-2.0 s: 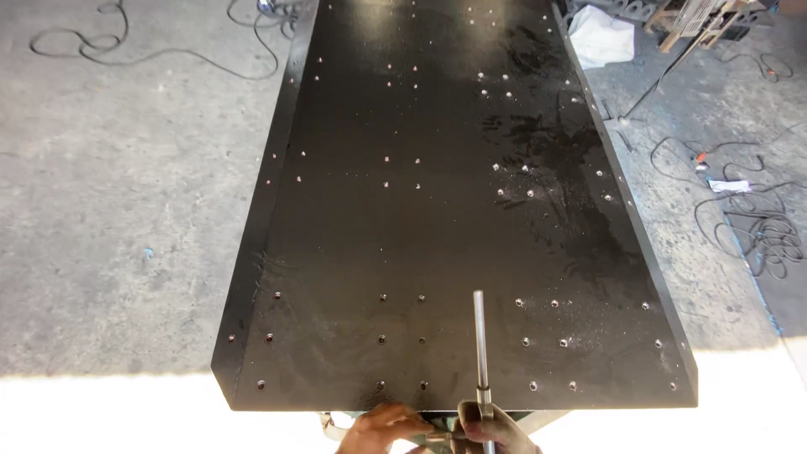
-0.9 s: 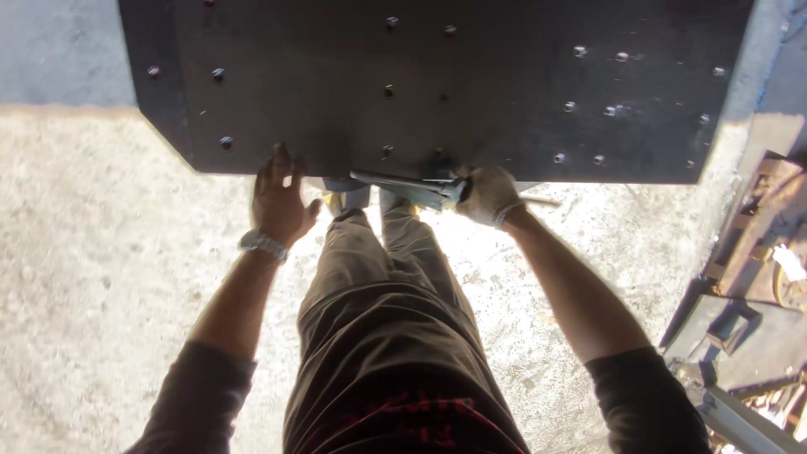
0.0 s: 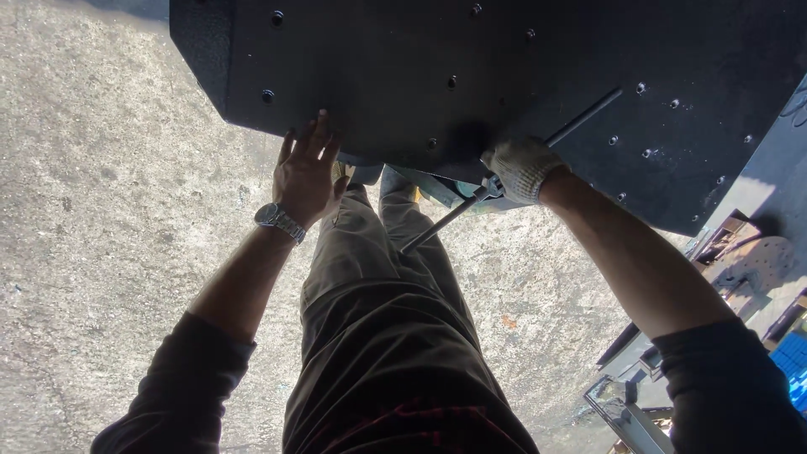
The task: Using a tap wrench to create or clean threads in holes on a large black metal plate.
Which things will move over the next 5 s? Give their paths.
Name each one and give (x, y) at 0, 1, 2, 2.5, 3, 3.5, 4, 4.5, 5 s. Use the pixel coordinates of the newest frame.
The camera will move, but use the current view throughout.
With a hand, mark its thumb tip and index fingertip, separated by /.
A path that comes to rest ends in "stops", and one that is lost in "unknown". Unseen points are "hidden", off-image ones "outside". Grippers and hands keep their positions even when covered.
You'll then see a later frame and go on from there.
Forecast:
left hand: (346, 177)/(338, 126) (350, 178)/(339, 131) (457, 225)/(458, 220) (446, 204)/(443, 188) (445, 229)/(443, 231) (439, 176)/(431, 168) (459, 225)/(451, 211) (440, 142)/(439, 124) (344, 84)/(320, 34)
right hand: (497, 171)/(495, 160) (505, 173)/(493, 154) (514, 156)/(537, 149) (504, 181)/(507, 177) (489, 154)/(496, 157) (488, 192)/(493, 152) (491, 148)/(497, 149) (551, 193)/(556, 205) (425, 116)/(388, 117)

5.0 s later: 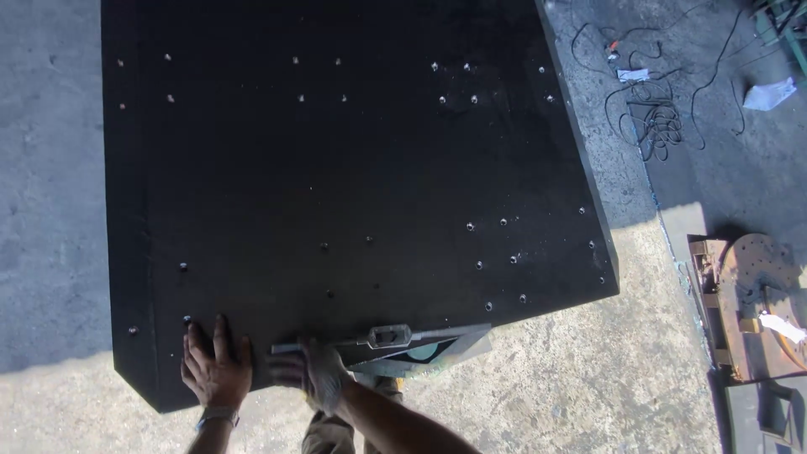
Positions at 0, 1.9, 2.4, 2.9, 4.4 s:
metal tap wrench: (390, 337) (402, 322) (391, 339) (415, 334) (393, 334)
left hand: (252, 337)/(223, 316) (255, 335)/(226, 315) (258, 335)/(227, 314) (251, 332)/(221, 311) (296, 340)/(297, 335)
right hand: (314, 331)/(289, 345) (409, 265)/(430, 279) (309, 357)/(318, 372) (480, 337)/(495, 338) (382, 316)/(380, 330)

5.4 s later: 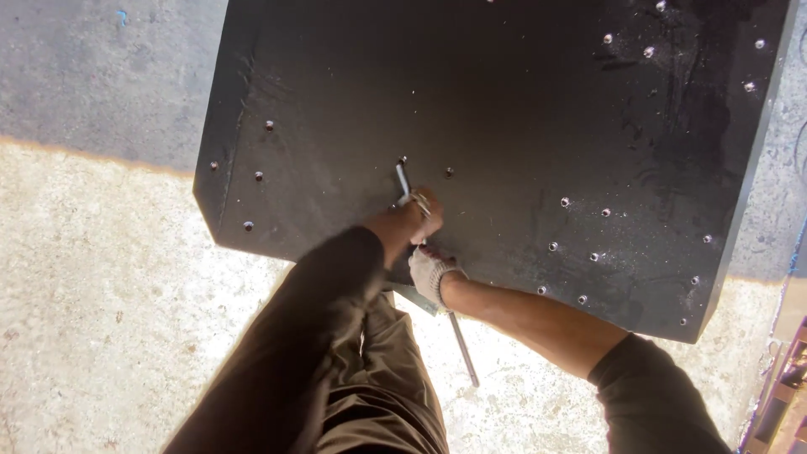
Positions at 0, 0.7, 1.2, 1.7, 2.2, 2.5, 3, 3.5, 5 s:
metal tap wrench: (431, 259) (373, 314) (332, 297) (351, 286) (399, 275) (395, 271) (395, 266) (392, 272) (381, 257)
left hand: (417, 230)/(432, 225) (335, 303)/(324, 288) (222, 200)/(242, 212) (241, 191)/(272, 214) (249, 257)/(261, 263) (255, 263)/(266, 269) (279, 264)/(288, 273) (345, 322)/(361, 321) (328, 232)/(332, 225)
right hand: (442, 286)/(440, 272) (372, 332)/(373, 311) (331, 297)/(352, 278) (360, 300)/(370, 276) (383, 281)/(394, 267) (384, 283)/(396, 263) (375, 277)/(381, 272) (389, 258)/(401, 250) (370, 269)/(386, 239)

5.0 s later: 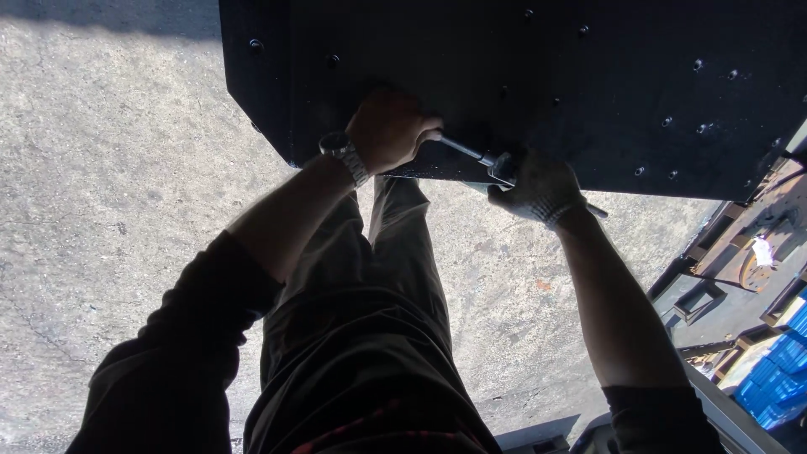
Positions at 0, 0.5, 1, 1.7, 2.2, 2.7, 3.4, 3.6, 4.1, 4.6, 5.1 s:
metal tap wrench: (507, 168) (520, 174) (516, 178) (497, 177) (475, 193) (519, 187) (516, 195) (512, 191) (516, 187) (505, 175) (512, 172)
left hand: (437, 141)/(437, 130) (450, 210)/(443, 205) (472, 271)/(471, 278) (510, 268)/(510, 272) (498, 263)/(496, 264) (494, 275)/(481, 272) (461, 278)/(466, 270) (456, 277)/(463, 268) (427, 246)/(416, 221) (450, 265)/(447, 250) (458, 240)/(458, 233)
right hand: (488, 181)/(504, 142) (493, 155)/(500, 154) (546, 114)/(558, 111) (446, 59)/(442, 46) (429, 80)/(425, 49) (510, 158)/(493, 108) (522, 210)/(486, 157) (510, 184)/(503, 154) (513, 195)/(511, 160) (494, 184)/(504, 170) (506, 157)/(524, 162)

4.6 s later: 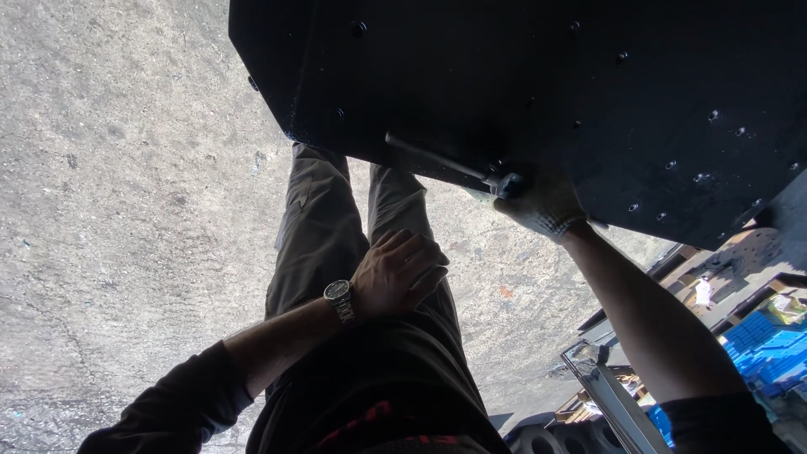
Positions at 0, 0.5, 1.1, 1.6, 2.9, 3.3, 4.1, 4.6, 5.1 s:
metal tap wrench: (511, 187) (521, 186) (513, 183) (513, 192) (533, 187) (502, 186) (500, 189) (555, 197) (497, 188)
left hand: (443, 275)/(443, 259) (452, 246)/(452, 238) (452, 178)/(450, 152) (438, 245)/(432, 239) (553, 252)/(545, 244) (489, 284)/(486, 278) (580, 229)/(571, 230) (522, 251)/(515, 237) (383, 218)/(384, 216)
right hand: (498, 194)/(511, 181) (519, 170)/(535, 178) (492, 187)/(501, 190) (555, 156)/(569, 167) (485, 102)/(474, 76) (491, 55)/(516, 51) (446, 148)/(421, 139) (552, 56)/(545, 32) (589, 149)/(596, 174)

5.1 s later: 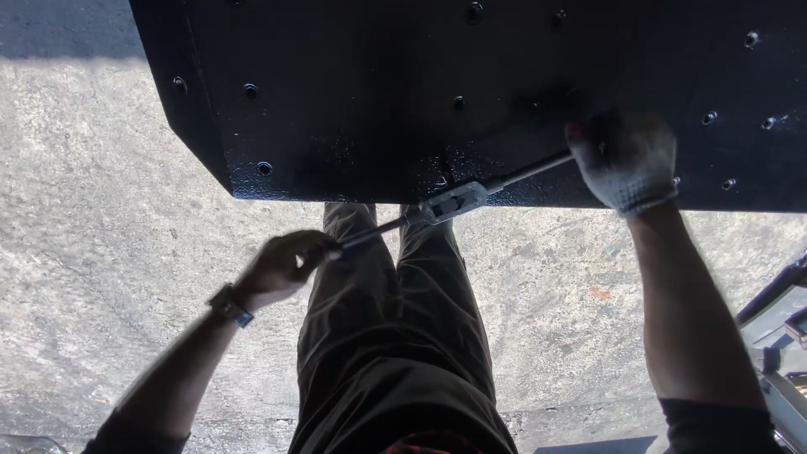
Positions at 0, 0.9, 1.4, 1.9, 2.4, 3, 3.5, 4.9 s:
metal tap wrench: (453, 202) (468, 201) (458, 204) (466, 193) (473, 205) (468, 194) (464, 193) (502, 116)
left hand: (338, 254)/(343, 252) (599, 246)/(581, 245) (351, 211)/(362, 207) (426, 391)/(428, 361) (335, 309)/(336, 284) (331, 298)/(328, 274) (352, 243)/(344, 224) (315, 174)/(312, 119)
right hand: (553, 135)/(579, 160) (348, 129)/(320, 151) (587, 172)/(583, 154) (395, 286)/(409, 272) (388, 228)/(407, 224) (441, 197)/(462, 172) (481, 201)/(473, 190) (509, 129)/(487, 120)

